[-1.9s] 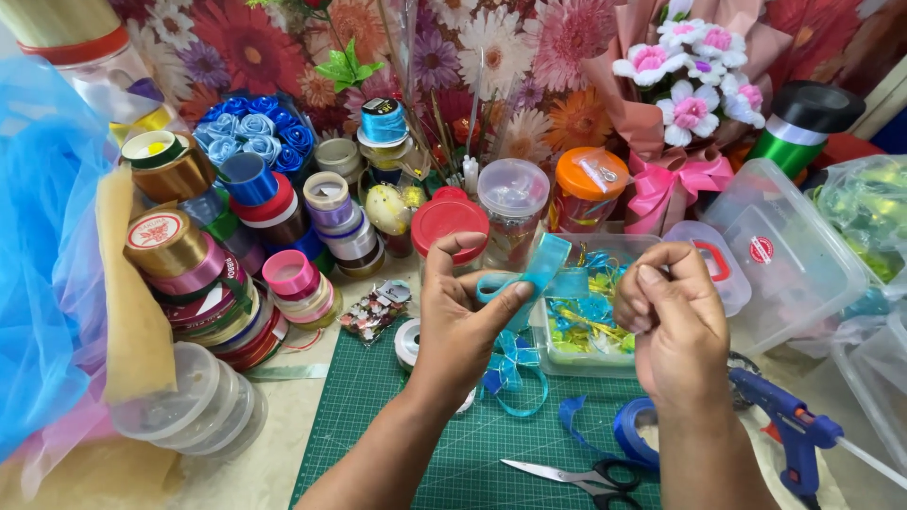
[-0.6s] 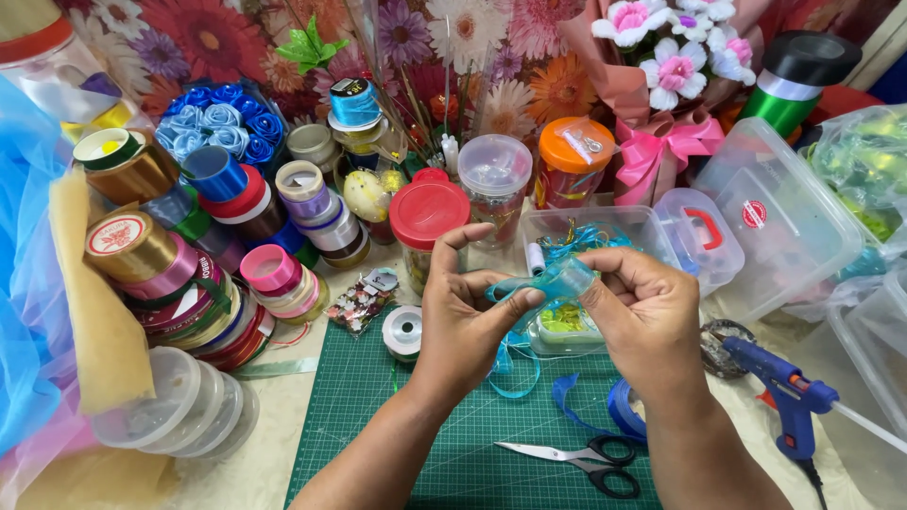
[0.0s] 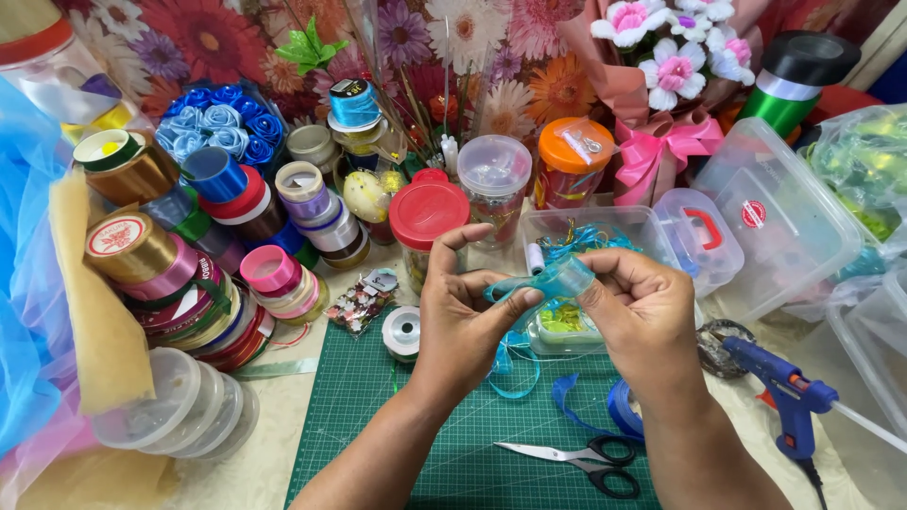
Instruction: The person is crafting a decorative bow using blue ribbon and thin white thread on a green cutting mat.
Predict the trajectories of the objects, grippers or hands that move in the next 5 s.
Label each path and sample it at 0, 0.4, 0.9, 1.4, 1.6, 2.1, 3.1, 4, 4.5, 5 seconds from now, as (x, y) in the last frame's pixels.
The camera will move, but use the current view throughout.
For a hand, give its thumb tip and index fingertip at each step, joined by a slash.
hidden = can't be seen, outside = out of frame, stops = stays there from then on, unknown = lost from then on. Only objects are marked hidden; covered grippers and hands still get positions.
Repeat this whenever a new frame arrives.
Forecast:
sheer turquoise ribbon bow: (547, 282) (542, 281) (517, 266) (538, 283) (544, 287) (544, 288) (537, 283) (509, 266) (502, 263) (513, 268)
left hand: (536, 294)/(487, 232) (534, 291)/(487, 232) (509, 272)/(464, 224) (530, 289)/(483, 236) (539, 294)/(489, 232) (541, 297)/(489, 228) (530, 293)/(488, 232) (503, 271)/(463, 217) (493, 266)/(463, 221) (507, 272)/(480, 226)
right hand: (565, 286)/(569, 270) (560, 281)/(566, 262) (612, 306)/(576, 291) (570, 290)/(564, 265) (570, 283)/(565, 266) (568, 285)/(565, 270) (567, 279)/(560, 267) (609, 291)/(581, 300) (517, 302)/(511, 283) (519, 300)/(519, 293)

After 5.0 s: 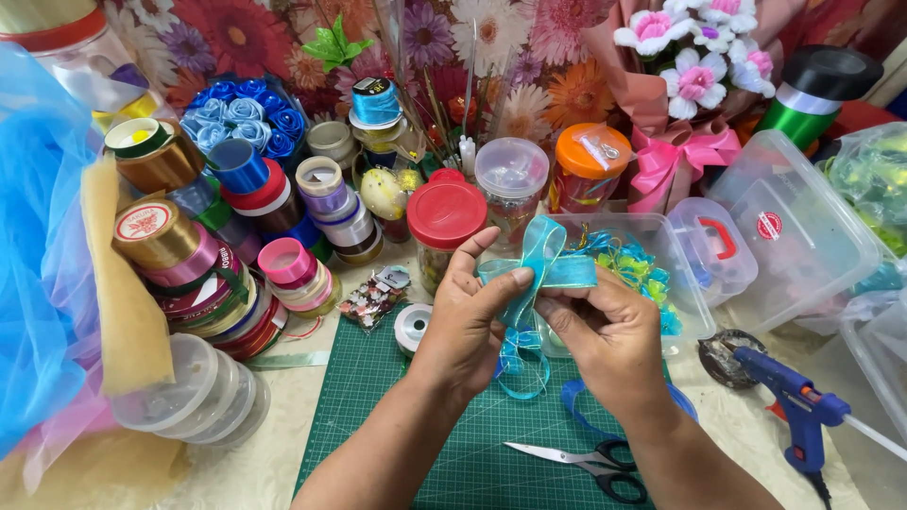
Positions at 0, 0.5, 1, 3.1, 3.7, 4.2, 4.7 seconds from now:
sheer turquoise ribbon bow: (533, 269) (534, 268) (537, 269) (449, 208) (439, 209) (434, 208) (482, 235)
thin white thread with needle: hidden hidden hidden hidden hidden (666, 349) (567, 388)
left hand: (528, 273)/(500, 227) (521, 279)/(495, 242) (531, 276)/(491, 226) (443, 212)/(397, 185) (436, 213)/(391, 186) (429, 212)/(385, 187) (473, 242)/(452, 210)

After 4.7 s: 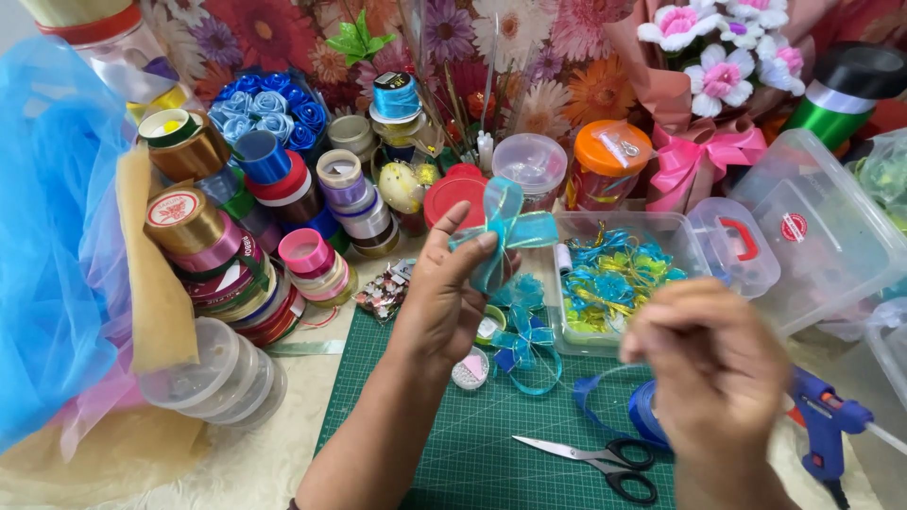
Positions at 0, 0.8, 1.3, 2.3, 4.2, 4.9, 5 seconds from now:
sheer turquoise ribbon bow: (499, 231) (541, 263) (547, 266) (554, 265) (459, 210) (538, 263) (539, 264)
thin white thread with needle: (581, 385) hidden hidden hidden (663, 358) hidden hidden
left hand: (490, 238)/(469, 206) (533, 267)/(504, 218) (538, 270)/(507, 220) (546, 272)/(497, 221) (460, 214)/(393, 183) (538, 269)/(481, 213) (539, 269)/(480, 214)
right hand: (620, 331)/(621, 327) (560, 301)/(555, 296) (557, 302)/(557, 300) (574, 295)/(610, 272) (867, 504)/(864, 463) (553, 304)/(549, 271) (553, 306)/(548, 279)

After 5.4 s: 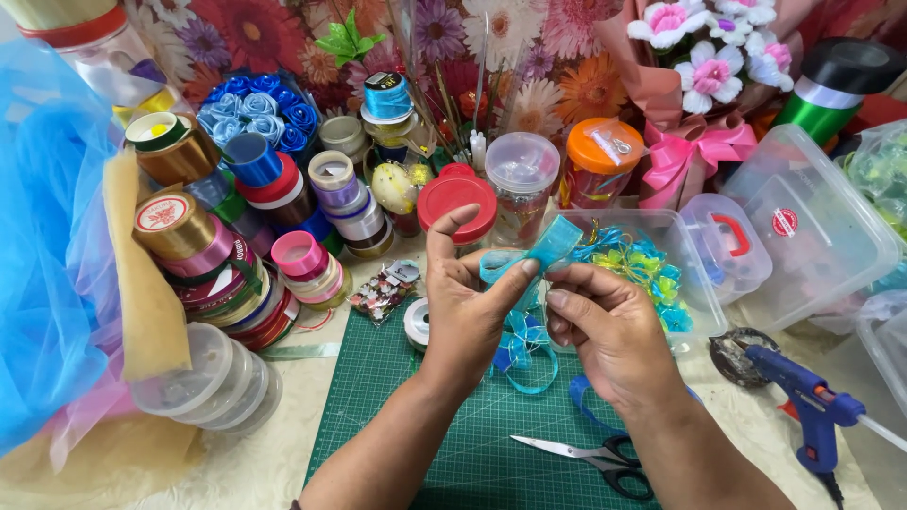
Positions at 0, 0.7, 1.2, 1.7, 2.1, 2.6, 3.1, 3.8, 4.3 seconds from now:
sheer turquoise ribbon bow: (537, 259) (545, 266) (546, 269) (542, 264) (542, 264) (549, 264) (558, 266) (547, 265) (542, 267)
left hand: (537, 268)/(479, 210) (544, 275)/(483, 214) (548, 276)/(483, 213) (539, 272)/(483, 211) (540, 266)/(496, 209) (549, 274)/(495, 211) (551, 278)/(516, 239) (533, 272)/(484, 199) (528, 276)/(492, 201)
right hand: (551, 297)/(547, 276) (553, 296)/(546, 274) (554, 295)/(553, 279) (551, 298)/(546, 281) (547, 296)/(543, 277) (553, 292)/(552, 281) (551, 287)/(554, 277) (547, 288)/(553, 290) (543, 292)/(549, 294)

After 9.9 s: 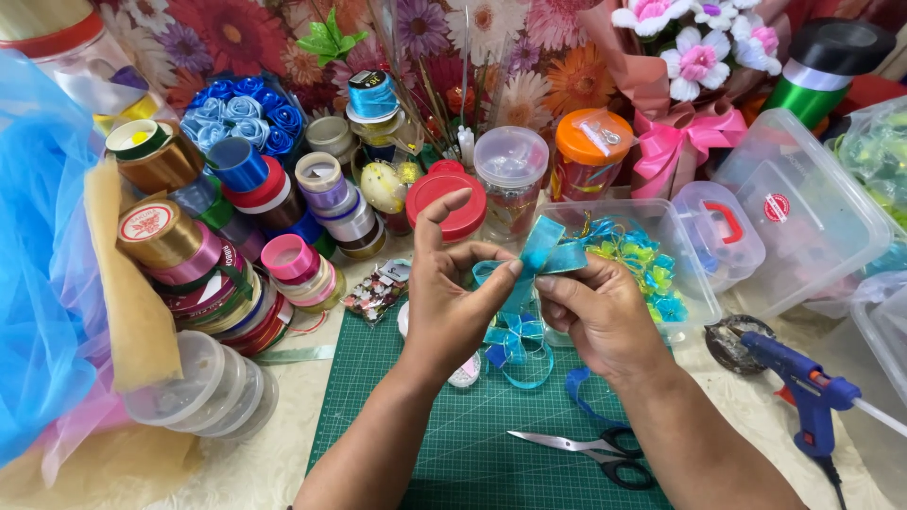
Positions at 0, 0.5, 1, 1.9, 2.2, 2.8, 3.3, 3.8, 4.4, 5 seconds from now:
left hand: (517, 270)/(468, 195) (518, 269)/(465, 196) (515, 269)/(471, 197) (523, 268)/(486, 201) (524, 268)/(485, 209) (525, 271)/(476, 201) (526, 273)/(476, 196) (520, 272)/(472, 192) (521, 277)/(476, 192) (522, 278)/(477, 187)

